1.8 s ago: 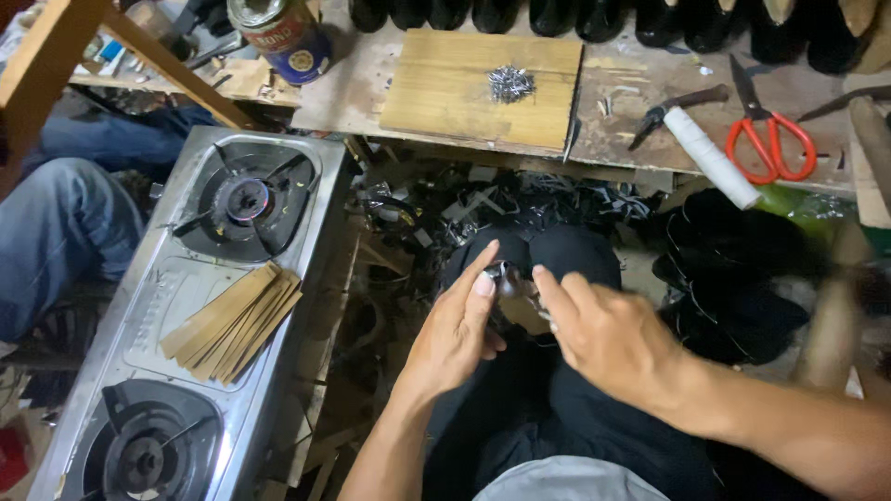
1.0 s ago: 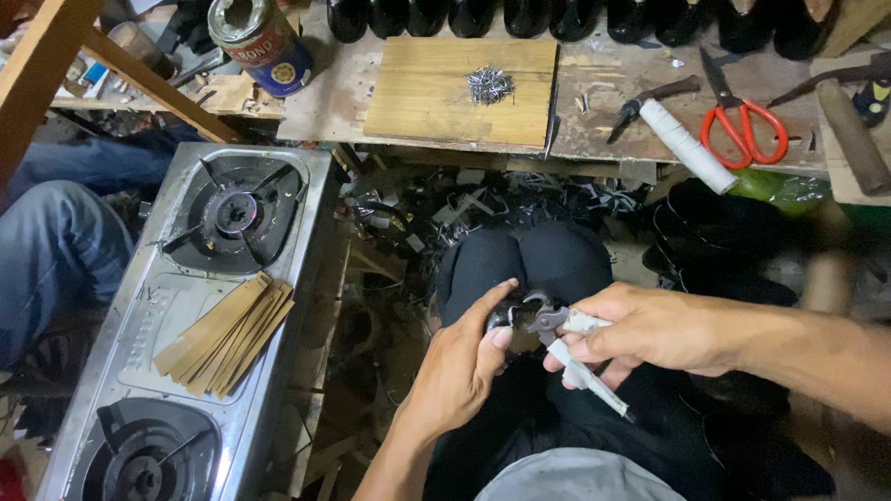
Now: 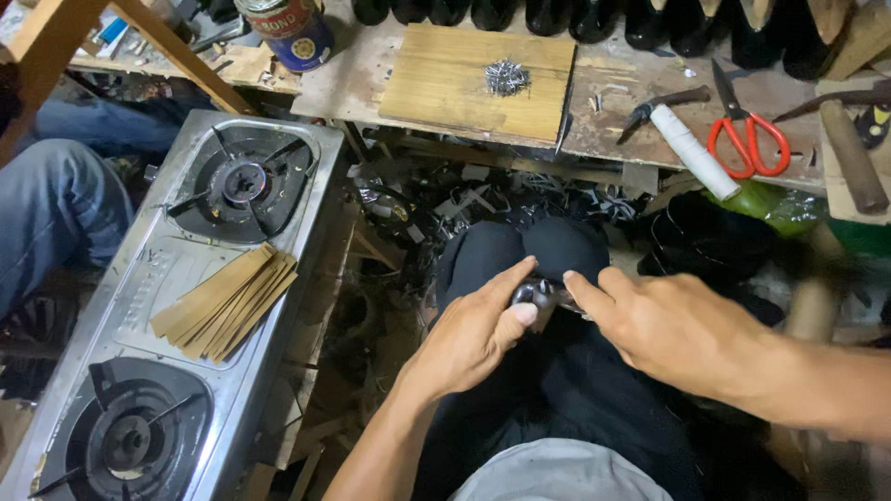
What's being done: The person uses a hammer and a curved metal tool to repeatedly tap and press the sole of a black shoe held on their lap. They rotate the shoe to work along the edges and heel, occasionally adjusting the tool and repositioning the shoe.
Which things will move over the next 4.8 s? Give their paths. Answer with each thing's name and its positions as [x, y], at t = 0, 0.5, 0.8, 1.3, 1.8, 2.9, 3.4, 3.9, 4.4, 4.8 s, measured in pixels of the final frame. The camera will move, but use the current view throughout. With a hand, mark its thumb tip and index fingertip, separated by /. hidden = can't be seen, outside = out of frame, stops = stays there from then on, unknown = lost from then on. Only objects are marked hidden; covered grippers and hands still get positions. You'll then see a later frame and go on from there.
black shoe on wooden last: [532, 303] [526, 313] [529, 322] [533, 316] [513, 305] [536, 313] [525, 311] [518, 316] [521, 322] [527, 323]
metal pincers with white-wrapped handles: [568, 301] [550, 321] [561, 363] [575, 318] [551, 327] [583, 323] [564, 321] [556, 334] [547, 344] [544, 351]
left hand: [539, 308]/[534, 252] [508, 297]/[523, 270] [508, 317]/[519, 278] [542, 324]/[534, 274] [497, 303]/[508, 263] [530, 306]/[533, 266] [507, 310]/[516, 263] [508, 309]/[508, 277] [504, 316]/[511, 288] [510, 328]/[515, 294]
right hand: [622, 325]/[568, 270] [563, 341]/[547, 289] [564, 369]/[540, 371] [624, 346]/[564, 293] [555, 347]/[538, 322] [588, 342]/[564, 295] [573, 336]/[554, 289] [569, 354]/[545, 297] [559, 364]/[541, 303] [545, 368]/[541, 318]

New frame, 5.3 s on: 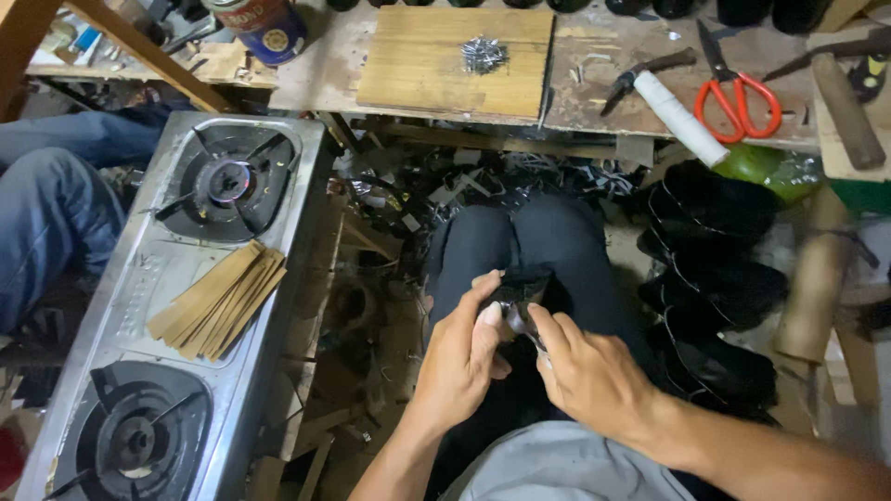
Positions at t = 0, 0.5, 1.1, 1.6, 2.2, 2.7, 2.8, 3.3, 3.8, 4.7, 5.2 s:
metal pincers with white-wrapped handles: [536, 341] [533, 348] [524, 357] [519, 361] [547, 374] [525, 368] [524, 368] [534, 382] [519, 368] [550, 395] [550, 395]
hammer with white-wrapped handle: [671, 107] [671, 107] [671, 107] [671, 107] [671, 107] [671, 107] [671, 107] [671, 107] [671, 107] [671, 107] [655, 86]
left hand: [491, 319]/[496, 288] [495, 325]/[496, 298] [485, 339]/[489, 313] [479, 329]/[483, 304] [481, 339]/[482, 305] [478, 328]/[485, 297] [470, 337]/[477, 309] [478, 350]/[481, 318] [472, 328]/[474, 307] [467, 245]/[500, 264] [508, 193]/[548, 223]
right hand: [541, 356]/[533, 304] [545, 371]/[536, 317] [523, 369]/[519, 321] [512, 381]/[510, 336] [532, 383]/[534, 398] [525, 376]/[532, 376] [523, 386]/[531, 396] [527, 388]/[529, 400] [518, 379]/[526, 376] [583, 266]/[589, 250] [630, 99]/[646, 51]

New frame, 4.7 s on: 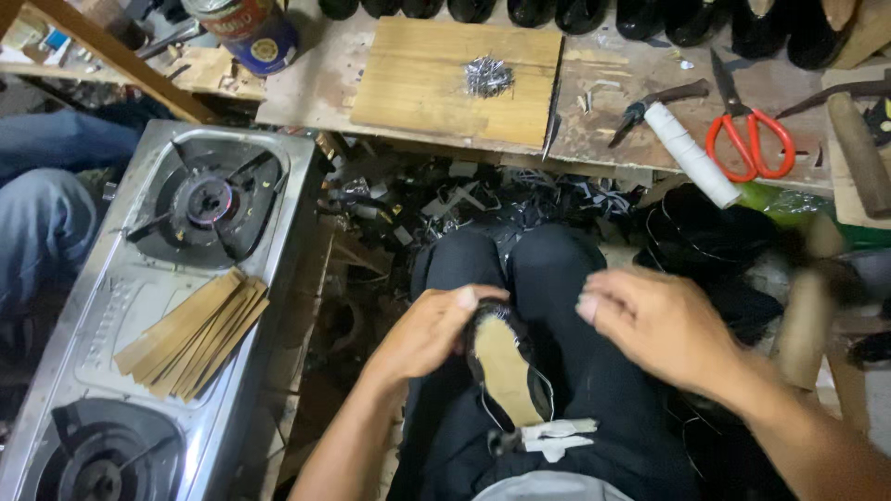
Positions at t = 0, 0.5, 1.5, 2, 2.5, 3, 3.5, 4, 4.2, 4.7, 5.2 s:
black shoe on wooden last: [507, 365] [525, 337] [528, 336] [528, 340] [531, 342] [531, 341] [530, 339] [513, 365] [504, 372] [509, 375] [501, 361]
hammer with white-wrapped handle: [682, 143] [665, 120] [613, 302] [598, 301] [643, 273] [706, 269] [595, 297] [616, 343] [632, 347] [649, 158] [675, 147]
left hand: [468, 290]/[501, 304] [509, 223]/[550, 256] [522, 225]/[552, 258] [524, 226]/[552, 261] [523, 232]/[551, 262] [519, 228]/[552, 262] [521, 226]/[553, 257] [474, 274]/[521, 301] [459, 285]/[510, 308] [465, 290]/[511, 309] [448, 284]/[496, 289]
right hand: [590, 313]/[596, 294] [638, 132]/[656, 83] [583, 318]/[602, 302] [584, 299]/[587, 291] [637, 294]/[629, 271] [668, 286]/[657, 266] [603, 305]/[614, 284] [618, 356]/[600, 323] [606, 370]/[584, 339] [634, 182]/[656, 139] [570, 372]/[566, 364]

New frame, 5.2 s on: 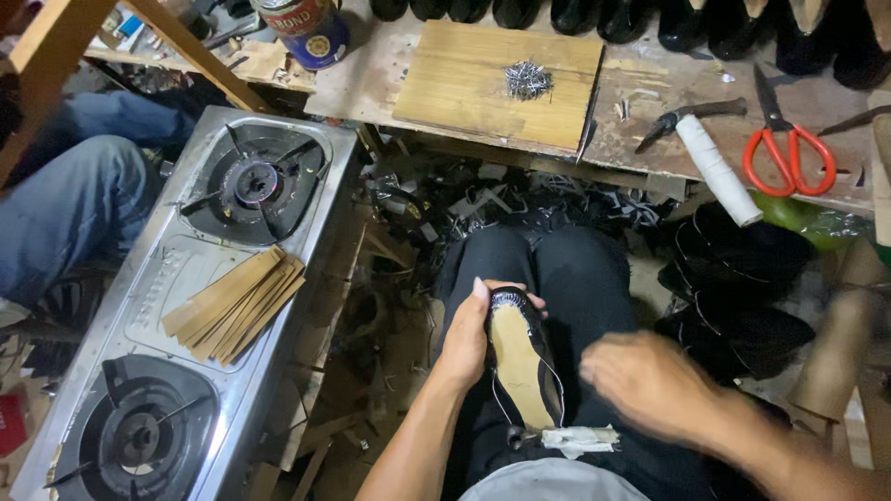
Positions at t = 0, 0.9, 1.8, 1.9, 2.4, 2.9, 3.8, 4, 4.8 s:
black shoe on wooden last: [522, 359] [577, 344] [574, 408] [587, 388] [582, 397] [583, 397] [577, 386] [560, 379] [569, 385]
metal pincers with white-wrapped handles: [567, 440] [567, 440] [567, 440] [567, 440] [567, 440] [567, 440] [567, 440] [567, 440] [629, 399]
left hand: [476, 280]/[522, 289] [499, 225]/[556, 206] [548, 297]/[570, 296] [532, 329]/[555, 283] [573, 371]/[581, 310] [566, 344]/[590, 306] [574, 321]/[573, 303] [553, 316]/[548, 286] [573, 344]/[559, 281]
right hand: [589, 376]/[586, 369] [599, 420]/[630, 364] [617, 471]/[613, 420] [598, 397]/[613, 307] [596, 355]/[605, 312] [612, 346]/[613, 321] [597, 316]/[599, 301] [613, 366]/[617, 347] [647, 424]/[643, 415]

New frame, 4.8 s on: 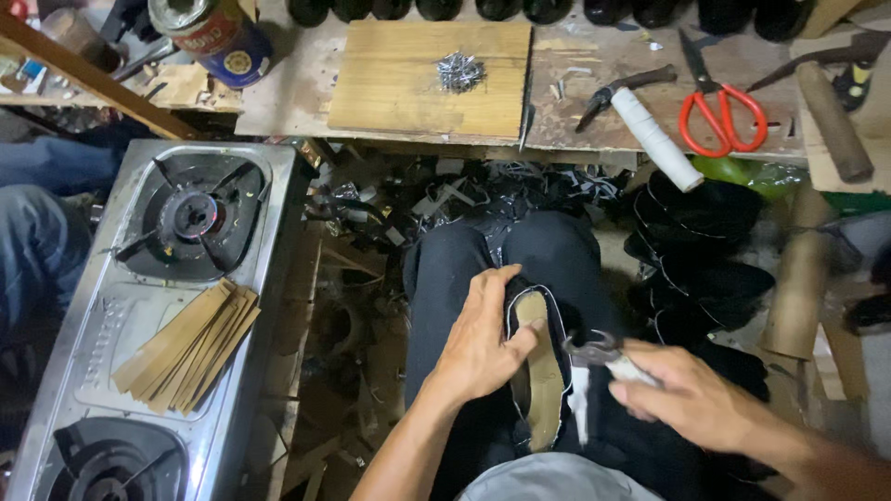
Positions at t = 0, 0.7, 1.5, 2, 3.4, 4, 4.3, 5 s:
black shoe on wooden last: [537, 367] [543, 371] [515, 351] [519, 339] [559, 357] [556, 351] [559, 354] [551, 368]
metal pincers with white-wrapped handles: [601, 370] [576, 307] [486, 26] [533, 189] [595, 335] [593, 362] [613, 363] [612, 379]
left hand: [536, 326]/[515, 265] [548, 325]/[520, 265] [505, 305]/[497, 260] [518, 298]/[483, 241] [545, 319]/[535, 265] [534, 333]/[533, 280] [540, 342]/[539, 284] [530, 325]/[536, 305]
right hand: [621, 392]/[617, 383] [612, 327]/[567, 272] [508, 63]/[505, 34] [546, 201]/[568, 206] [579, 344]/[569, 316] [600, 377]/[569, 367] [613, 358]/[590, 369] [601, 380]/[575, 366]

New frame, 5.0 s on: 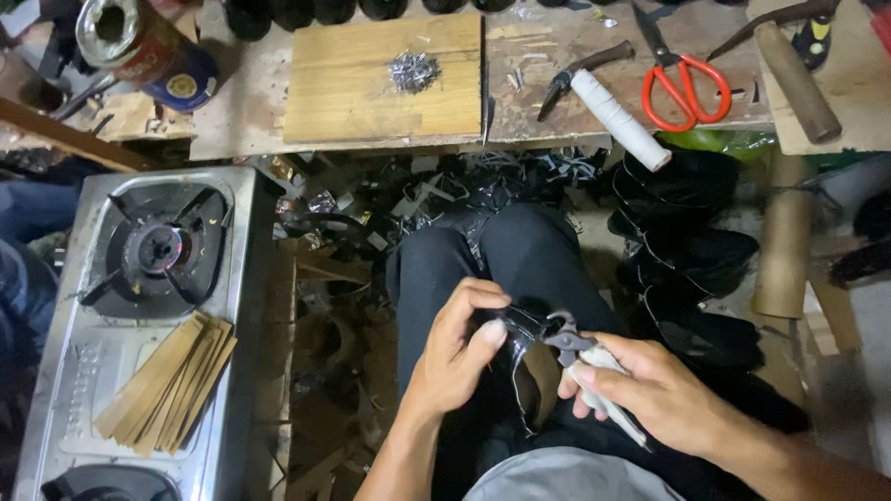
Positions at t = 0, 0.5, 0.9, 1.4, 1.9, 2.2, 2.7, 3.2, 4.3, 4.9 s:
black shoe on wooden last: [529, 365] [556, 371] [545, 366] [570, 388] [569, 392] [565, 383] [546, 359] [549, 364] [425, 297] [144, 244]
metal pincers with white-wrapped handles: [592, 369] [630, 381] [618, 375] [661, 395] [663, 406] [651, 390] [624, 351] [634, 371] [576, 365] [545, 334]
left hand: [503, 323]/[509, 301] [534, 301]/[554, 310] [526, 296]/[541, 313] [563, 388]/[533, 275] [565, 405]/[564, 340] [556, 382]/[553, 341] [537, 340]/[537, 306] [549, 348]/[547, 312] [429, 361]/[420, 292] [180, 278]/[144, 252]
right hand: [584, 368]/[559, 356] [624, 391]/[593, 360] [606, 391]/[586, 357] [640, 406]/[634, 391] [641, 419]/[639, 401] [624, 403]/[634, 407] [627, 371]/[601, 321] [653, 393]/[609, 343] [583, 375]/[563, 364] [536, 340]/[533, 330]

